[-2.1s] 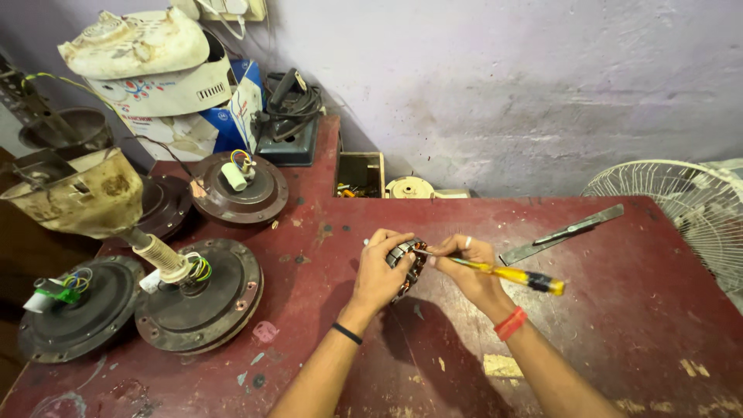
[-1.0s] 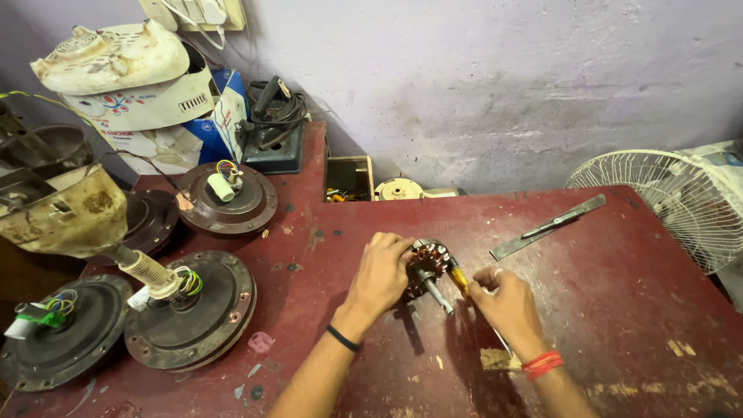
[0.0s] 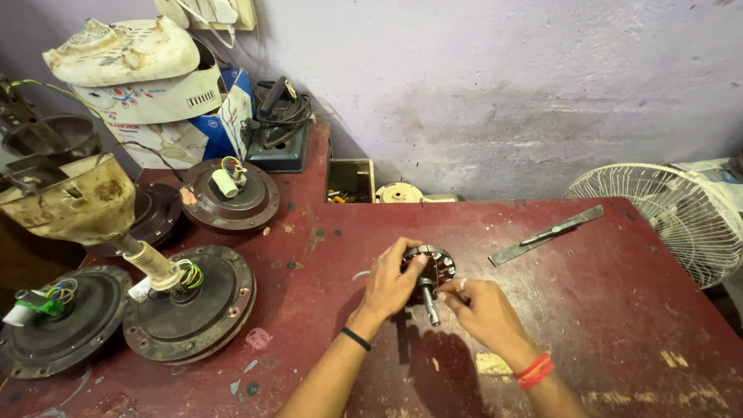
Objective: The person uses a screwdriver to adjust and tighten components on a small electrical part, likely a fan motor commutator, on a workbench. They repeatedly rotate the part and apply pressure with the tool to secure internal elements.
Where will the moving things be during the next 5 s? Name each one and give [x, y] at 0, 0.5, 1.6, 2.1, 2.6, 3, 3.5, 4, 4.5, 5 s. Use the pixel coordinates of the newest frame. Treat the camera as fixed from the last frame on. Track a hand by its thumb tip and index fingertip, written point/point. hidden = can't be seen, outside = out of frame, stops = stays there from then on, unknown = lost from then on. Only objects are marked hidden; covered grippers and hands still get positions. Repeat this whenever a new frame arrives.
left hand: [422, 256]/[416, 248] [426, 266]/[429, 256] [419, 247]/[416, 240] [408, 246]/[411, 240] [406, 249]/[415, 240] [401, 263]/[420, 250] [413, 258]/[411, 248] [417, 258]/[422, 246] [412, 266]/[411, 237] [415, 261]/[414, 242]
right hand: [444, 297]/[442, 294] [440, 285]/[437, 282] [406, 404]/[399, 397] [512, 356]/[503, 317] [415, 270]/[429, 267] [422, 276]/[421, 270] [430, 243]/[431, 244] [431, 239]/[436, 238] [438, 259]/[436, 257] [433, 262]/[435, 264]

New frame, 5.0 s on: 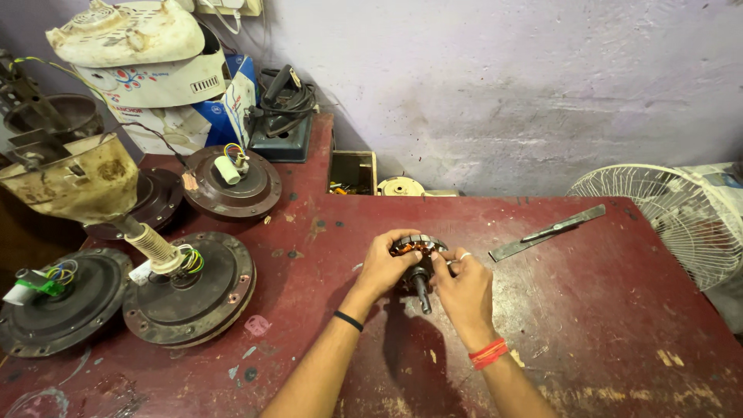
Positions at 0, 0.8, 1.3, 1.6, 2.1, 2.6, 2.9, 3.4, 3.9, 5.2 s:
right hand: [436, 255]/[438, 257] [432, 281]/[433, 290] [427, 339]/[426, 341] [405, 394]/[423, 399] [422, 262]/[425, 262] [427, 256]/[424, 259] [419, 327]/[416, 331] [436, 285]/[429, 287] [437, 258]/[430, 263] [450, 337]/[472, 353]

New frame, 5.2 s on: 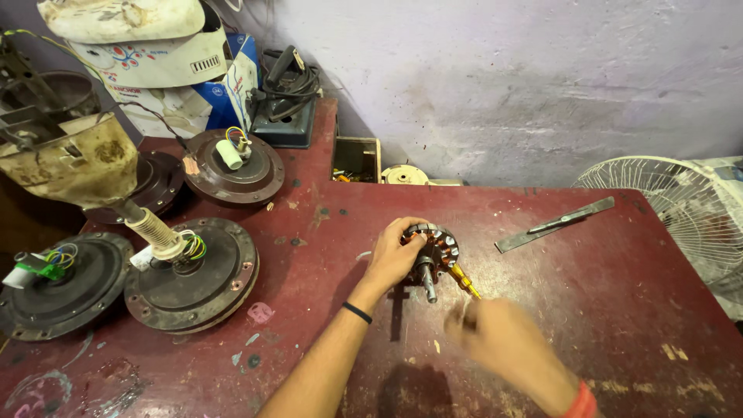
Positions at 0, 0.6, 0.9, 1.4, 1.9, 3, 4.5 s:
left hand: [422, 237]/[423, 225] [437, 238]/[422, 229] [436, 241]/[425, 229] [419, 248]/[425, 220] [425, 261]/[432, 229] [433, 247]/[431, 229] [426, 246]/[428, 228]
right hand: [454, 325]/[476, 342] [433, 261]/[434, 264] [435, 288]/[434, 289] [432, 232]/[434, 225] [443, 227]/[447, 226] [448, 249]/[451, 244] [441, 276]/[441, 275]

